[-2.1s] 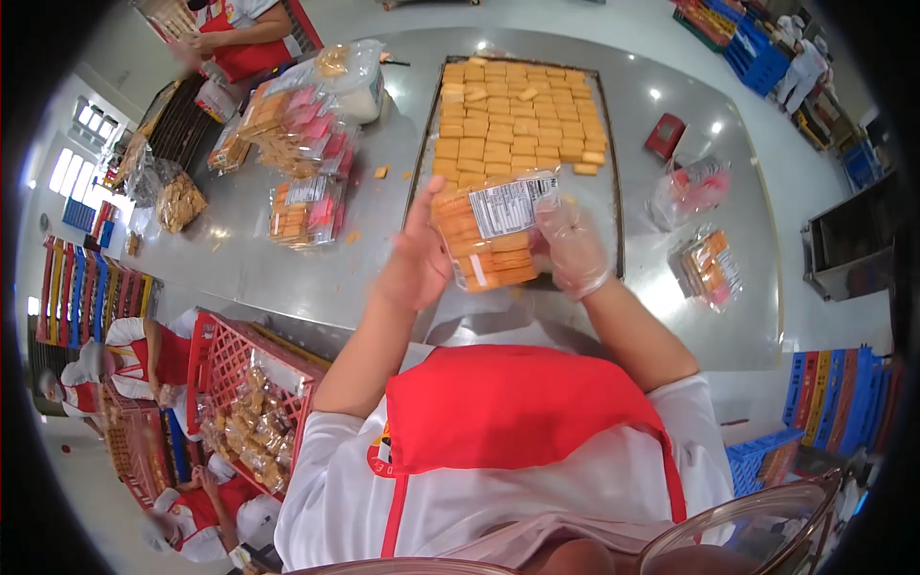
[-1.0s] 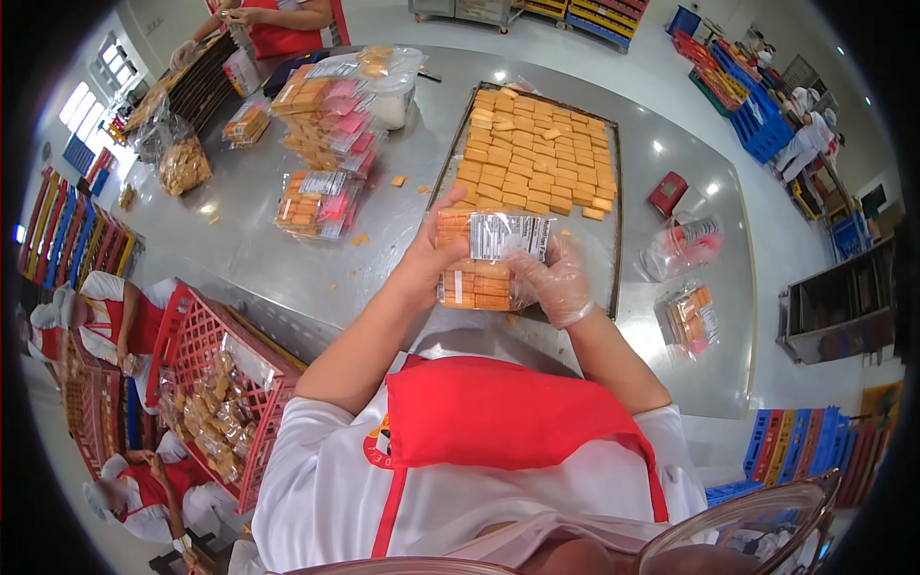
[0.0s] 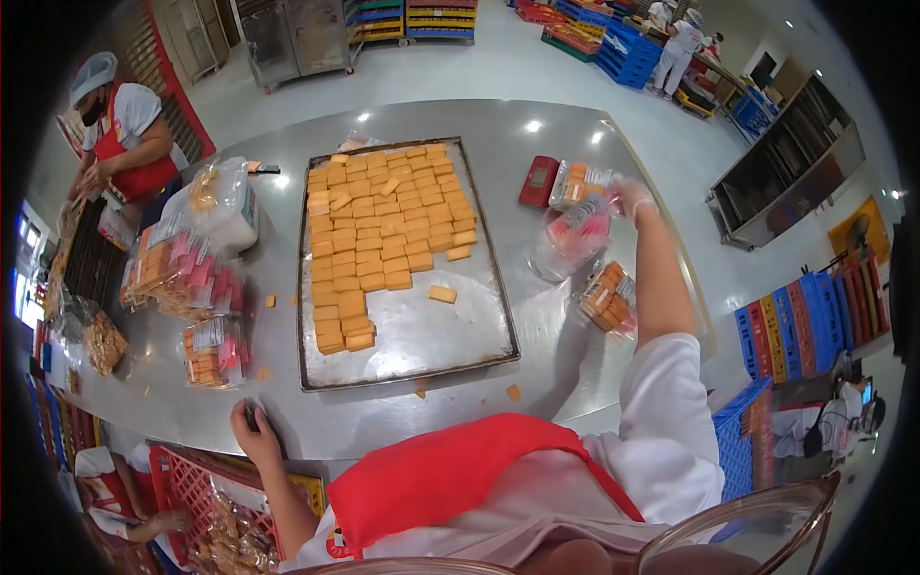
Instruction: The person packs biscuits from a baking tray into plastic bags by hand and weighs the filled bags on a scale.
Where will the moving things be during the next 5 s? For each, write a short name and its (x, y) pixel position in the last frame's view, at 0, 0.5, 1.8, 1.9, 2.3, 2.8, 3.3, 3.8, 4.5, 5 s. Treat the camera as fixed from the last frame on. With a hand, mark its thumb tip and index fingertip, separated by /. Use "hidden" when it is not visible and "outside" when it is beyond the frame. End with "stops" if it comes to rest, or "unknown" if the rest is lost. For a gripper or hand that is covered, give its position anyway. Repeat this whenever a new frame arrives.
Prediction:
filled clear bag of biscuits: (582, 185) (578, 198) (578, 198) (578, 198) (578, 198) (578, 198) (578, 198) (578, 198) (578, 198) (578, 213)
stack of empty pink-printed plastic bags: (572, 236) (566, 241) (274, 470) (274, 481) (275, 500) (172, 433) (167, 397) stops
red digital scale with steel plate: (553, 184) (553, 184) (553, 184) (553, 184) (553, 184) (553, 184) (553, 184) (553, 184) (549, 217) (569, 221)
left hand: (256, 413)/(241, 403) (255, 413)/(239, 405) (320, 534)/(227, 478) (301, 550)/(233, 496) (296, 551)/(264, 517) (187, 448)/(167, 447) (183, 415)/(151, 422) (171, 446)/(168, 441) (173, 442)/(171, 430) (174, 441)/(173, 434)
right hand: (610, 185)/(615, 187) (580, 281)/(584, 243) (313, 519)/(294, 530) (320, 513)/(307, 525) (322, 517)/(290, 515) (513, 272)/(504, 250) (668, 186)/(655, 187) (568, 143)/(575, 155) (545, 162)/(556, 150) (593, 206)/(601, 215)

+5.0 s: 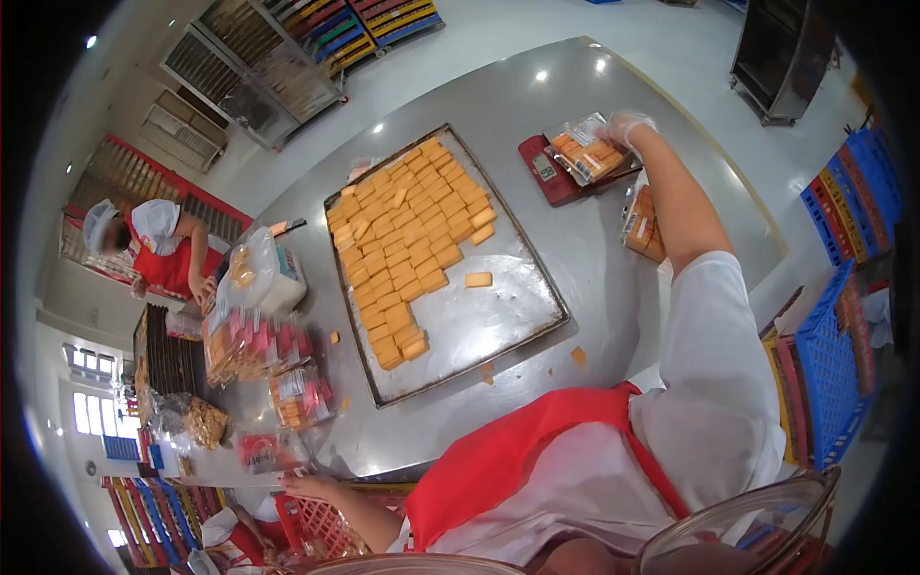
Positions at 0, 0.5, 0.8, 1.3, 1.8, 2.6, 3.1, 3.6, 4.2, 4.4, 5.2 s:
filled clear bag of biscuits: (586, 149) (652, 166) (665, 217) (663, 220) (645, 216) (663, 219) (660, 214) (593, 229) (570, 235) (570, 232) (580, 155)
right hand: (599, 137)/(613, 141) (686, 165)/(683, 173) (694, 218)/(700, 226) (697, 183)/(723, 161) (629, 211)/(641, 178) (696, 221)/(697, 243) (700, 208)/(709, 214) (676, 189)/(694, 190) (594, 223)/(596, 210) (582, 205)/(585, 201) (616, 132)/(629, 125)

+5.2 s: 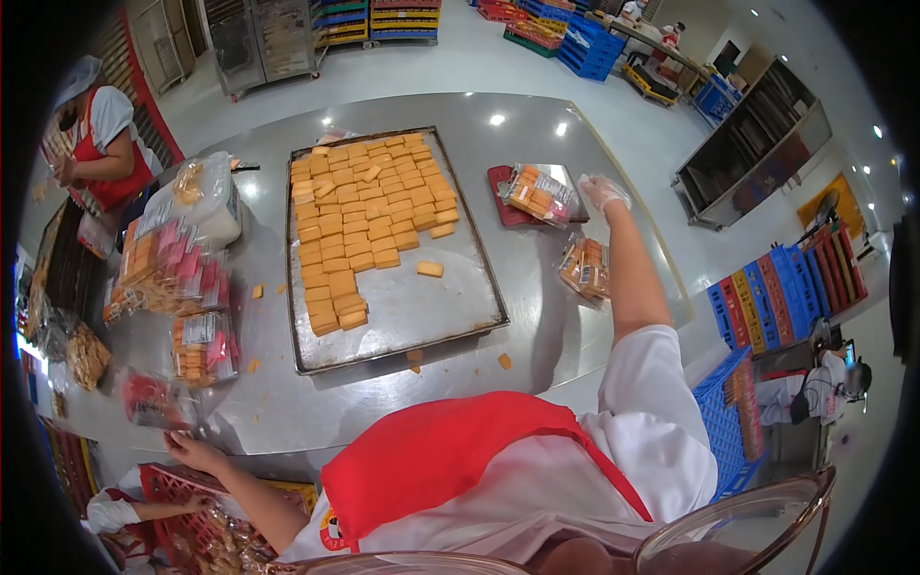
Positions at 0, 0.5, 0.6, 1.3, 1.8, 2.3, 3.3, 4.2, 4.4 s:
filled clear bag of biscuits: (540, 194) (530, 190) (531, 187) (553, 189) (553, 189) (553, 189) (567, 199) (598, 260) (594, 258)
right hand: (580, 185)/(590, 183) (520, 210)/(523, 184) (519, 204)/(518, 182) (584, 195)/(593, 177) (594, 200)/(600, 199) (580, 189)/(584, 210) (595, 188)/(596, 178) (622, 270)/(635, 262) (616, 273)/(633, 265)

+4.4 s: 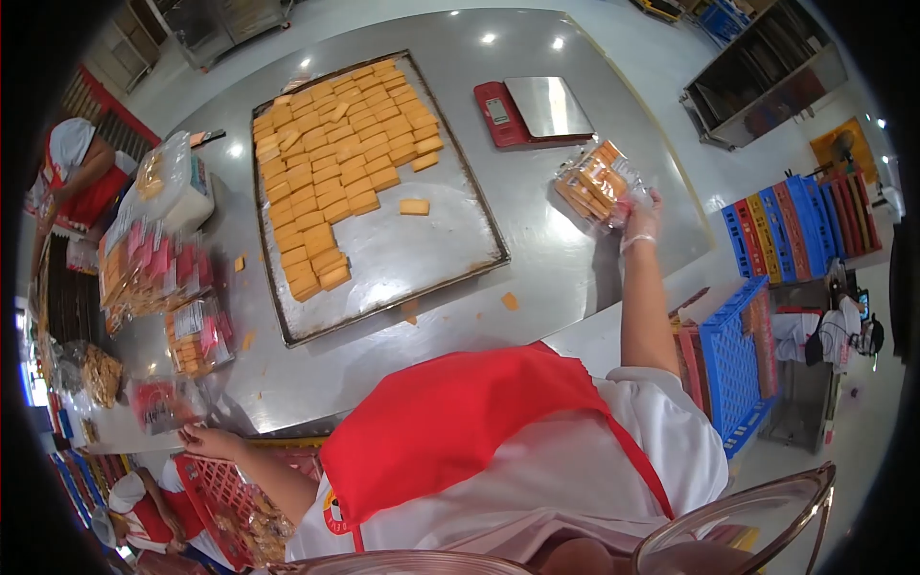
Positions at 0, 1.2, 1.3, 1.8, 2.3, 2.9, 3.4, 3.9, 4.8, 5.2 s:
filled clear bag of biscuits: (604, 180) (603, 161) (609, 161) (633, 198) stops
filled clear bag of biscuits: (588, 201) (600, 187) (608, 183) (632, 205) stops
handful of biscuits: hidden hidden hidden hidden (389, 247) (381, 224) (382, 171) (392, 200) (361, 202) (367, 200)
left hand: (185, 426)/(181, 429) (187, 426)/(184, 425) (186, 426)/(181, 427) (152, 489)/(132, 480) outside (213, 489)/(168, 444) (204, 360)/(184, 353) (204, 375)/(184, 373) (134, 425)/(135, 427) (150, 416)/(142, 429)
right hand: (630, 197)/(649, 188) (558, 172)/(560, 147) (572, 177)/(573, 157) (566, 165)/(568, 142) (388, 249)/(383, 238) (381, 226)/(387, 213) (382, 177)/(381, 161) (397, 215)/(392, 191) (366, 219)/(352, 181) (370, 216)/(356, 175)

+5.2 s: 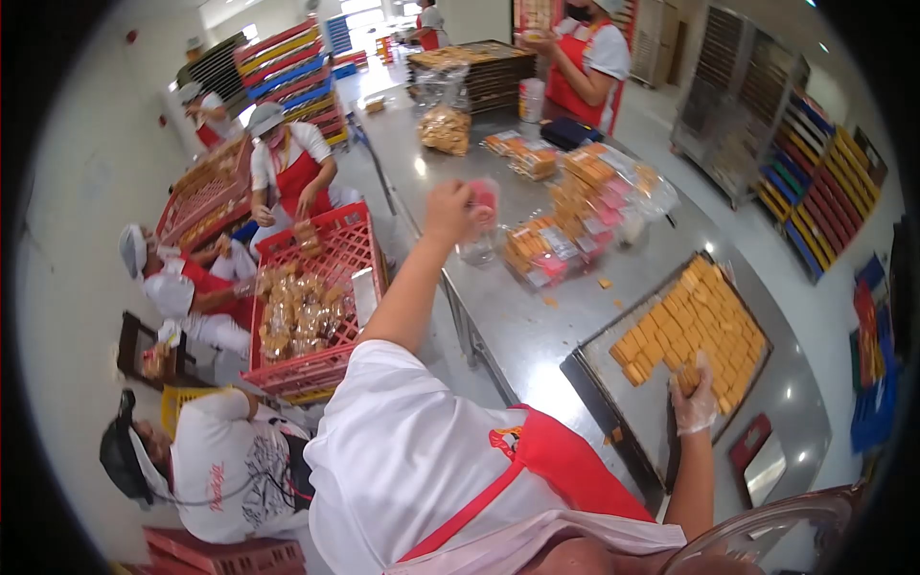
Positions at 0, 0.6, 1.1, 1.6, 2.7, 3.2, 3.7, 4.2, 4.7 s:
single clear labelled plastic bag: hidden hidden hidden (476, 201) (520, 339) (517, 340) (519, 337) (574, 414) (599, 393)
handful of biscuits: (687, 379) (720, 438) (710, 450) (711, 449) (704, 443) (701, 437) (699, 440) (629, 413) (600, 393)
left hand: (483, 207)/(470, 196) (480, 199)/(475, 191) (476, 198)/(475, 195) (466, 179)/(471, 172) (539, 358)/(547, 342) (525, 370)/(537, 357) (530, 362)/(537, 355) (574, 412)/(571, 411) (598, 377)/(596, 377)
right hand: (676, 386)/(703, 365) (703, 440)/(734, 429) (697, 452)/(727, 445) (697, 450)/(727, 440) (689, 447)/(721, 438) (688, 443)/(718, 431) (685, 445)/(714, 434) (610, 428)/(637, 400) (612, 422)/(613, 389)

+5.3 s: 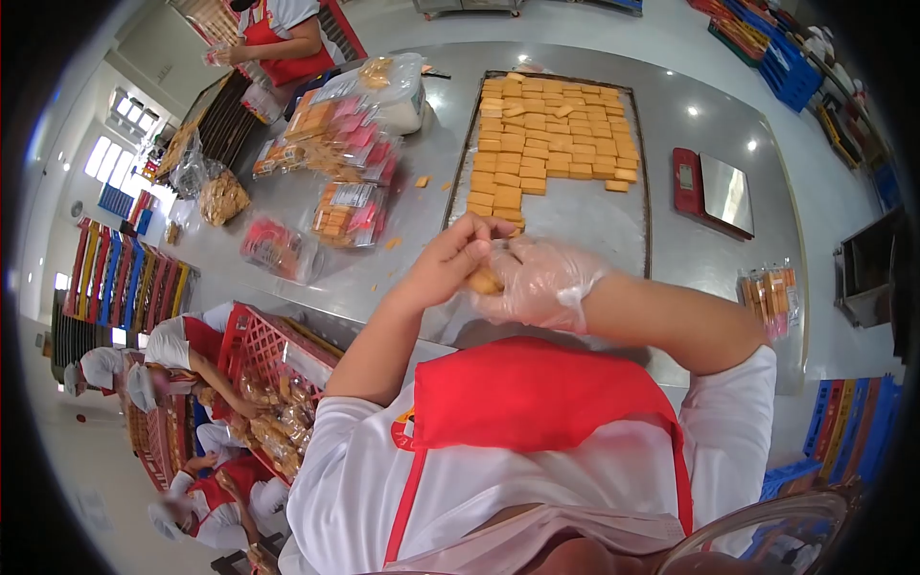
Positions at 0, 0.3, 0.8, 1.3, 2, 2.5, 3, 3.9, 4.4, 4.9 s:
single clear labelled plastic bag: (492, 266) (513, 270) (512, 201) (477, 228) (498, 227) (515, 293) (388, 264) (386, 267) (386, 266) (385, 260)
handful of biscuits: (484, 279) (488, 275) (482, 190) (456, 234) (462, 229) (477, 303) (388, 288) stops
handful of biscuits: (507, 227) (507, 227) (507, 227) (507, 227) (507, 227) (507, 227) (507, 227) (523, 256) (530, 243) (535, 245)
left hand: (491, 245)/(487, 249) (502, 251)/(495, 254) (412, 207)/(397, 185) (446, 234)/(466, 204) (474, 237)/(508, 216) (486, 315)/(488, 292) (359, 279)/(377, 259) (362, 278)/(378, 268) (360, 283)/(377, 261) (362, 275)/(376, 260)
right hand: (516, 297)/(479, 288) (493, 301)/(480, 283) (484, 234)/(469, 201) (470, 271)/(465, 227) (483, 227)/(470, 185) (492, 316)/(476, 293) (517, 223)/(521, 202) (525, 253)/(535, 250) (531, 239)/(541, 238) (532, 247)/(536, 238)

